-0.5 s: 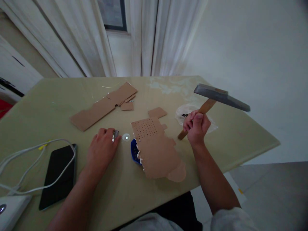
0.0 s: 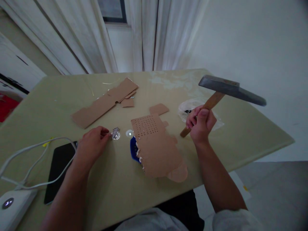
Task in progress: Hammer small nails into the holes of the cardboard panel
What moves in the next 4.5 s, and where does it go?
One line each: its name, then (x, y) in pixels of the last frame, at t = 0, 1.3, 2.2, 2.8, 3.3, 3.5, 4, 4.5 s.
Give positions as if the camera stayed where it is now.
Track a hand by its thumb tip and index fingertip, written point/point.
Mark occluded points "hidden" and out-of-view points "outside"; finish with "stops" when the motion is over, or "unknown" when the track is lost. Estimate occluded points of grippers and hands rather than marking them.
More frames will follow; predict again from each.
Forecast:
small metal nail: hidden (128, 125) (142, 135) stops
left hand: (109, 133)/(108, 134) (123, 128)/(126, 123) (137, 135)/(141, 135) stops

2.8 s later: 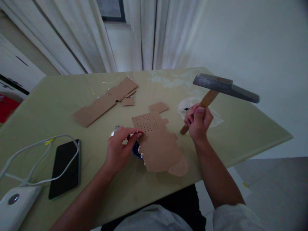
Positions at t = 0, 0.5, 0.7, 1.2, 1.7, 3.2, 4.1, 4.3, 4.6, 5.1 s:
wooden-handled hammer: (208, 99) (207, 99) (207, 99) (207, 99) (207, 99) (166, 121) (159, 120) (157, 124) (161, 115) (159, 116)
right hand: (201, 106)/(193, 113) (200, 107)/(192, 114) (200, 107)/(192, 115) (201, 107)/(192, 114) (200, 106)/(193, 114) (170, 129)/(186, 136) (164, 129)/(183, 138) (163, 130)/(180, 139) (164, 127)/(181, 137) (165, 127)/(181, 137)

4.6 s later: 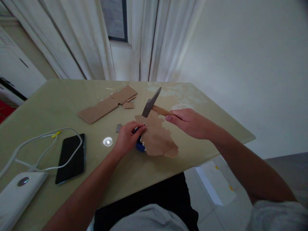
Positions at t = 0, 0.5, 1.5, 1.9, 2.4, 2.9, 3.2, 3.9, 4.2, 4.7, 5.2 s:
wooden-handled hammer: (160, 110) (158, 111) (161, 109) (157, 116) (157, 116) (158, 115) (158, 119) (161, 115) (160, 116) (158, 113) (157, 116)
left hand: (144, 127)/(145, 128) (144, 127)/(145, 128) (144, 127)/(145, 128) (145, 127)/(146, 128) (145, 127)/(146, 128) (145, 127)/(146, 128) (145, 128)/(145, 128) (141, 123)/(139, 121) (140, 122)/(140, 121) (143, 126)/(144, 125) (143, 126)/(144, 127)
right hand: (162, 118)/(174, 126) (162, 118)/(173, 127) (164, 115)/(177, 124) (162, 121)/(173, 129) (162, 121)/(173, 129) (162, 121)/(173, 129) (162, 125)/(174, 132) (165, 121)/(177, 129) (164, 122)/(176, 129) (163, 119)/(174, 127) (162, 122)/(173, 130)

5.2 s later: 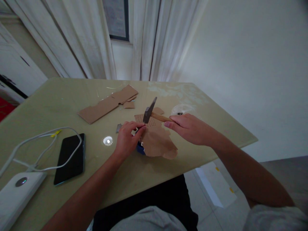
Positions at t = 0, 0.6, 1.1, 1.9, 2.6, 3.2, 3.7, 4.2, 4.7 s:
wooden-handled hammer: (158, 117) (158, 116) (159, 114) (158, 119) (157, 119) (155, 125) (180, 97) (193, 102) (195, 101)
left hand: (144, 127)/(145, 128) (143, 127)/(145, 127) (144, 127)/(145, 128) (146, 130)/(143, 124) (147, 132)/(144, 124) (146, 132)/(143, 122) (140, 122)/(141, 125) (142, 124)/(143, 128) (133, 120)/(133, 124)
right hand: (164, 123)/(175, 131) (163, 122)/(173, 130) (162, 122)/(173, 131) (163, 125)/(174, 134) (161, 126)/(172, 134) (160, 128)/(170, 135) (178, 101)/(177, 111) (189, 105)/(183, 116) (191, 104)/(184, 114)

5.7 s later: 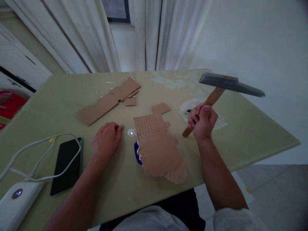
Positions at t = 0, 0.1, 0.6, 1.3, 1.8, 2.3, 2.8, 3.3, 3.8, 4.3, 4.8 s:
left hand: (120, 126)/(119, 131) (119, 124)/(118, 127) (139, 130)/(137, 130) (141, 132)/(143, 131) stops

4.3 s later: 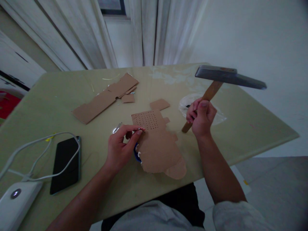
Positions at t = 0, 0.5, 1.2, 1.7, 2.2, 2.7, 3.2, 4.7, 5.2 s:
wooden-handled hammer: (212, 90) (212, 90) (178, 111) (166, 118) (162, 118) (164, 116) (164, 117) (165, 121) (163, 121)
left hand: (139, 131)/(142, 129) (141, 130)/(143, 130) (144, 130)/(145, 128) (144, 130)/(147, 128) (144, 130)/(147, 127) (144, 130)/(147, 127) (145, 130)/(147, 128) (149, 135)/(146, 127) (149, 136)/(146, 123)
right hand: (204, 99)/(195, 109) (204, 99)/(195, 110) (177, 118)/(186, 129) (171, 127)/(190, 136) (168, 126)/(186, 135) (167, 127)/(185, 136) (168, 126)/(186, 137) (169, 130)/(185, 139) (166, 129)/(181, 138)

